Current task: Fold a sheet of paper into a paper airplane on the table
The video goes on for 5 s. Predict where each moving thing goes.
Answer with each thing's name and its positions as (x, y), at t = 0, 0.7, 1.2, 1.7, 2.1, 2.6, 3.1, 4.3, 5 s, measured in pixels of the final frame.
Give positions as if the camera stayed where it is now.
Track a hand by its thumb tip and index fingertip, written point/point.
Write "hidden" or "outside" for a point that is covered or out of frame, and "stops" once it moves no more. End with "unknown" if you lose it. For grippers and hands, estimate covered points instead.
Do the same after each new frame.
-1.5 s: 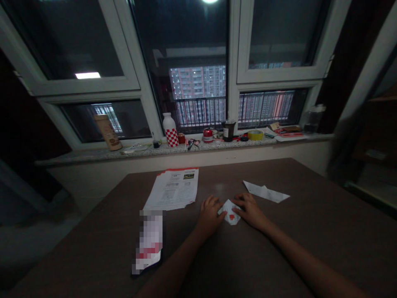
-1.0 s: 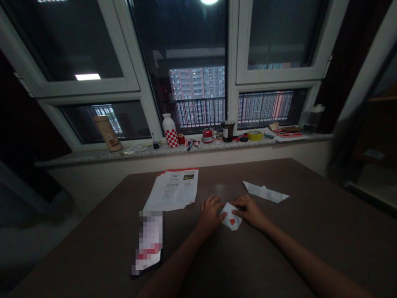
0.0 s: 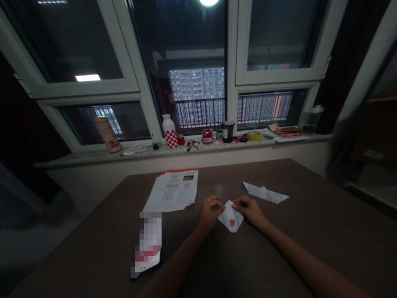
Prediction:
white folded paper boat: (231, 216) (230, 216) (230, 213) (229, 207) (228, 206) (228, 207) (228, 209) (229, 214) (230, 216)
left hand: (223, 208)/(223, 208) (221, 205)/(222, 206) (219, 203)/(219, 205) (213, 199)/(214, 202) (209, 200)/(210, 203) (209, 206)/(210, 202) (221, 210)/(221, 207) (227, 218)/(227, 216) (231, 223)/(231, 208)
right hand: (233, 206)/(232, 204) (233, 204)/(233, 203) (234, 203)/(234, 201) (239, 198)/(240, 198) (244, 197)/(246, 195) (246, 201)/(241, 202) (237, 207)/(237, 204) (235, 208)/(230, 203) (233, 207)/(233, 204)

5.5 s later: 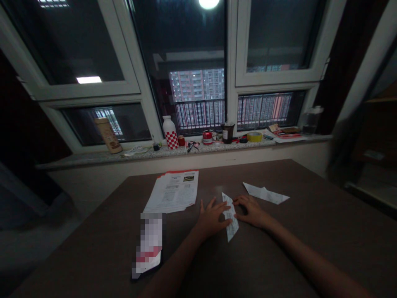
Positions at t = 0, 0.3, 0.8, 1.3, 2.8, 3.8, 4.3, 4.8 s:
left hand: (232, 223)/(232, 209) (231, 222)/(232, 209) (233, 220)/(232, 208) (233, 221)/(231, 205) (232, 219)/(229, 208) (229, 218)/(232, 207) (229, 218)/(233, 208) (228, 214)/(230, 205)
right hand: (236, 217)/(234, 206) (237, 224)/(233, 206) (239, 229)/(233, 205) (236, 214)/(235, 214) (236, 207)/(232, 204) (235, 207)/(233, 208) (235, 204)/(231, 199) (235, 205)/(230, 200)

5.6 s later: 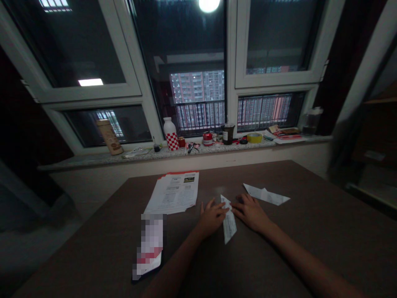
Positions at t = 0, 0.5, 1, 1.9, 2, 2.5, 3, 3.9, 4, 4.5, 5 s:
white folded paper boat: (228, 219) (226, 212) (225, 213) (226, 213) (226, 213) (225, 212) (220, 214) (214, 210) stops
white folded paper boat: (265, 195) (265, 195) (265, 195) (265, 195) (265, 195) (267, 195) (256, 198) (240, 204) (239, 204) (240, 208) (240, 209)
left hand: (225, 215)/(230, 210) (226, 213)/(226, 204) (227, 213)/(225, 204) (226, 213)/(225, 203) (227, 213)/(225, 203) (224, 212)/(226, 205) (224, 212)/(221, 207) (215, 206)/(207, 203) (215, 205)/(206, 204) (214, 207)/(212, 202) (213, 204)/(214, 205)
right hand: (233, 210)/(231, 205) (234, 212)/(231, 210) (236, 219)/(231, 212) (236, 236)/(232, 213) (236, 237)/(232, 212) (244, 202)/(240, 197) (247, 204)/(244, 191) (242, 202)/(242, 192) (242, 203)/(242, 195) (239, 208)/(237, 198) (239, 211)/(241, 190)

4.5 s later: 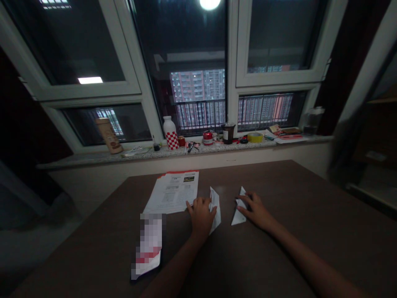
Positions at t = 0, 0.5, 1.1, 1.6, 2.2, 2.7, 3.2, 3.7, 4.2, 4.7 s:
white folded paper boat: (215, 209) (215, 207) (218, 208) (220, 207) (220, 207) (221, 209) (223, 209) (228, 205) (229, 213) (230, 223)
white folded paper boat: (240, 208) (240, 209) (239, 211) (232, 213) (231, 213) (231, 213) (233, 214) (238, 208) (235, 209) (234, 211)
left hand: (213, 207)/(211, 202) (213, 203)/(213, 205) (216, 204)/(216, 205) (216, 204)/(217, 205) (218, 204)/(218, 207) (219, 203)/(218, 206) (221, 203)/(223, 206) (224, 208)/(226, 208) (226, 208)/(228, 205) (229, 212)/(231, 211)
right hand: (239, 208)/(237, 198) (239, 211)/(241, 190) (239, 209)/(239, 193) (233, 210)/(233, 196) (232, 211)/(232, 196) (232, 210)/(232, 195) (232, 207)/(232, 193) (239, 203)/(239, 189) (238, 204)/(237, 190) (233, 208)/(233, 191)

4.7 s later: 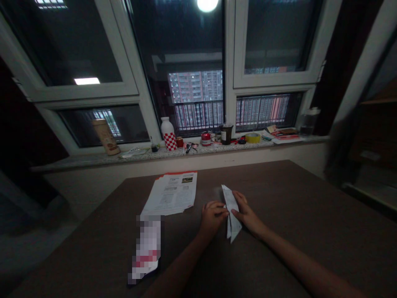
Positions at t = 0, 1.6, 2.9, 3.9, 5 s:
white folded paper boat: (228, 223) (227, 215) (226, 212) (225, 205) hidden
white folded paper boat: (232, 212) (233, 215) (231, 212) (229, 206) (227, 204)
left hand: (228, 213)/(229, 212) (220, 205)/(221, 208) (220, 210)/(220, 214) (219, 206)/(219, 210) (222, 212)/(227, 204)
right hand: (232, 209)/(232, 192) (234, 204)/(228, 202) unknown

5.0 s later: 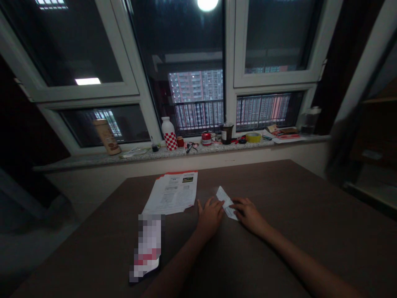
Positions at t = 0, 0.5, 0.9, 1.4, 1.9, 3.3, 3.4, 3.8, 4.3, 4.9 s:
white folded paper boat: (227, 204) (227, 200) (240, 191) (255, 190) stops
printed sheet with red edge: (173, 193) (173, 193) (173, 193) (173, 193) (173, 193) (173, 192) (173, 192) (175, 193) (192, 193) (203, 194)
left hand: (223, 211)/(227, 203) (221, 211)/(227, 205) (221, 214)/(225, 208) (223, 217)/(224, 208) (223, 216)/(223, 208) (193, 206)/(195, 204) (192, 206)/(194, 205) (192, 204)/(193, 203) (210, 209)/(213, 210) (222, 215)/(220, 217)
right hand: (236, 212)/(229, 208) (232, 214)/(228, 209) (245, 204)/(239, 198) (249, 200)/(244, 196) (231, 217)/(225, 207) (232, 217)/(225, 207) (232, 217)/(225, 207) (232, 217)/(226, 206) (232, 217)/(225, 206) (232, 216)/(221, 210)

